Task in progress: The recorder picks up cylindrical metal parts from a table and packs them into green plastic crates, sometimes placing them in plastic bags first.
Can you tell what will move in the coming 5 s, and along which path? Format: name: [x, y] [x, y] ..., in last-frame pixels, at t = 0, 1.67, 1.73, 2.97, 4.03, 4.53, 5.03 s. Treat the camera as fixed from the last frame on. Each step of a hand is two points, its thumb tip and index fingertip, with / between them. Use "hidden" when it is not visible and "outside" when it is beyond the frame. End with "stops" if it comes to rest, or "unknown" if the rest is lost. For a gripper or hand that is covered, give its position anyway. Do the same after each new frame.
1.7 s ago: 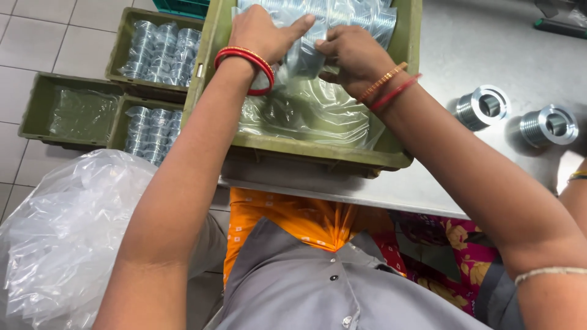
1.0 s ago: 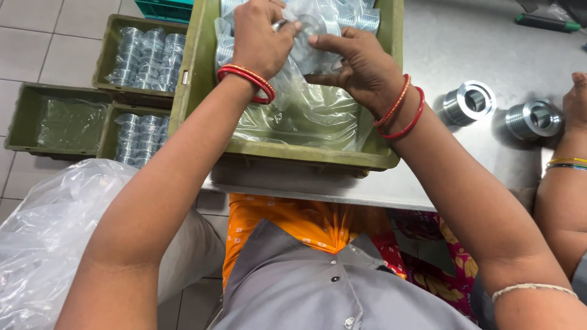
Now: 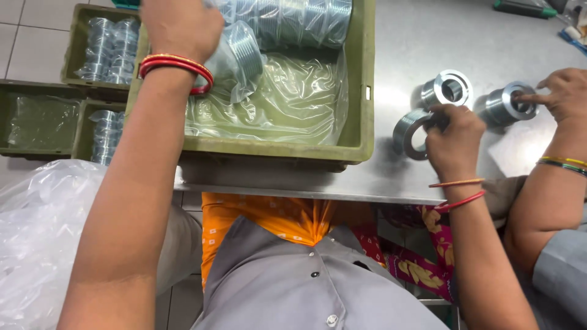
threaded steel cylinder: [418, 134] [437, 107] stops
threaded steel cylinder: [242, 53] [274, 80] [281, 70] [409, 55] stops
threaded steel cylinder: hidden hidden hidden [223, 56] [282, 28] [290, 22] [447, 53]
bunch of clear plastic bags: hidden [212, 60] [211, 65] [206, 65] [240, 79] [250, 53] [238, 43]
right hand: [436, 125]/[434, 109] [282, 95]/[285, 82] [289, 82]/[291, 79] [245, 15]/[264, 15] [296, 16]/[286, 20] outside [411, 72]/[428, 44]

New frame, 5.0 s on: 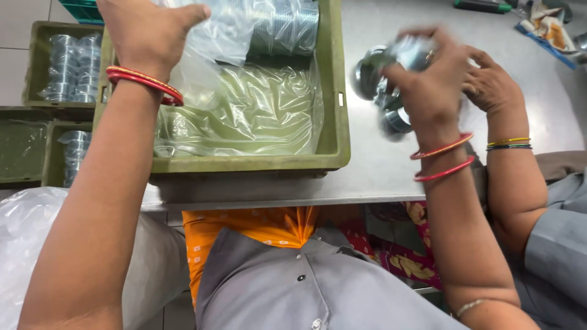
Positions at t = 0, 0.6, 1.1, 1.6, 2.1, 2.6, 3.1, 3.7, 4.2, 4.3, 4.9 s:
threaded steel cylinder: [410, 60] [358, 112] [371, 95] [378, 88] stops
threaded steel cylinder: hidden hidden hidden [295, 29] [273, 97] [251, 106] [252, 99] [282, 83] [368, 147] [365, 148] [356, 162]
threaded steel cylinder: hidden hidden hidden hidden hidden hidden [270, 57] [270, 57] [270, 57] [270, 57] [274, 106]
bunch of clear plastic bags: [206, 55] [198, 75] [196, 92] [195, 107] [219, 124] [215, 121] [218, 112] [214, 105] [250, 108] [251, 106] [255, 116]
left hand: [203, 10]/outside [172, 36]/[163, 29] [195, 49]/[198, 25] [217, 57]/[204, 32] [272, 104]/[234, 86] [251, 92]/[240, 85] [237, 73]/[234, 70] [207, 65]/[184, 41] [264, 78]/[242, 51] [261, 72]/[246, 51] [262, 84]/[267, 71]
right hand: [382, 73]/[395, 45] [355, 108]/[360, 94] [376, 89]/[372, 71] [275, 1]/outside [266, 58]/[280, 56] [253, 93]/[248, 75] [255, 133]/[245, 82] [312, 94]/[298, 50] [380, 131]/[380, 115] [376, 133]/[375, 120] [350, 78]/[350, 72]

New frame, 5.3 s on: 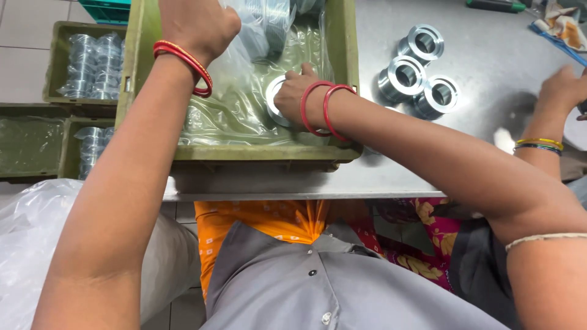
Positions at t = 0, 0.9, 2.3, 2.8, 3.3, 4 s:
threaded steel cylinder: [283, 99] [365, 82] hidden hidden hidden hidden
threaded steel cylinder: hidden [270, 22] [265, 47] [286, 35] [282, 26] [486, 79]
bunch of clear plastic bags: [234, 55] [231, 68] [239, 91] [257, 95] [248, 61] [257, 70]
left hand: [225, 10]/[213, 13] [227, 25]/[220, 2] [246, 39]/[237, 37] [287, 47]/[286, 49] [245, 8]/[235, 8] [258, 40]/[242, 15]
right hand: [298, 117]/[298, 112] [357, 103]/[357, 93] [273, 66]/[274, 8] [294, 1]/outside [270, 18]/[271, 7] [462, 98]/[502, 57]

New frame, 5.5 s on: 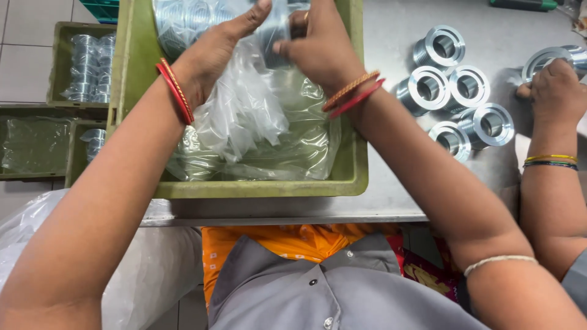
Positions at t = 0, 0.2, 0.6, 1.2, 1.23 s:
threaded steel cylinder: [273, 39] [280, 43] [280, 28] [300, 39] [303, 38]
bunch of clear plastic bags: [241, 103] [251, 108] [252, 105] [220, 72] [224, 73]
left hand: [262, 11]/[259, 23] [268, 15]/[291, 38] [256, 7]/[279, 34] [214, 32]/[206, 14] [210, 36]/[201, 15]
right hand: [277, 46]/[292, 9] [282, 60]/outside [285, 56]/[294, 1] [294, 39]/[300, 6] [297, 40]/[303, 4]

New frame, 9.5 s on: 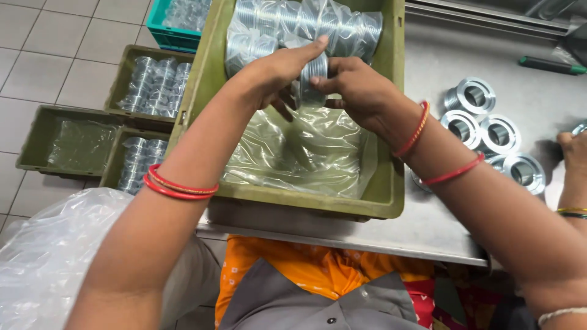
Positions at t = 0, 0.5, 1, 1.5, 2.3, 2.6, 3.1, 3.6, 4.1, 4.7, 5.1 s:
threaded steel cylinder: [312, 78] [318, 77] [449, 53] [422, 102] [427, 103] stops
threaded steel cylinder: [263, 50] [263, 50] [263, 50] [263, 50] [272, 90] [286, 95] [303, 116] [314, 131] [435, 75] [416, 140] hidden
threaded steel cylinder: [239, 51] [239, 51] [239, 51] [239, 51] [239, 51] [239, 51] [239, 51] hidden hidden [302, 91] [312, 115]
crumpled clear plastic bags: [307, 69] [309, 73] [244, 66] [277, 72] [269, 100] [273, 106] [279, 128] [262, 70] [266, 90] [281, 122] [290, 113]
left hand: [322, 41]/[310, 73] [311, 57]/[297, 77] [230, 24]/[231, 17] [276, 60]/[258, 32] [281, 86]/[250, 60] [292, 109]/[266, 84] [313, 113]/[304, 102] [244, 19]/[240, 24] [270, 61]/[250, 53] [315, 95]/[277, 86] [305, 62]/[293, 69]
right hand: [313, 81]/[308, 79] [325, 74]/[324, 70] [440, 53]/[461, 16] [419, 95]/[414, 88] [374, 69]/[373, 61] [329, 112]/[329, 100] [332, 114]/[333, 105] [338, 148]/[334, 143] [450, 78]/[426, 83] [401, 158]/[407, 147] [405, 105]/[409, 98]

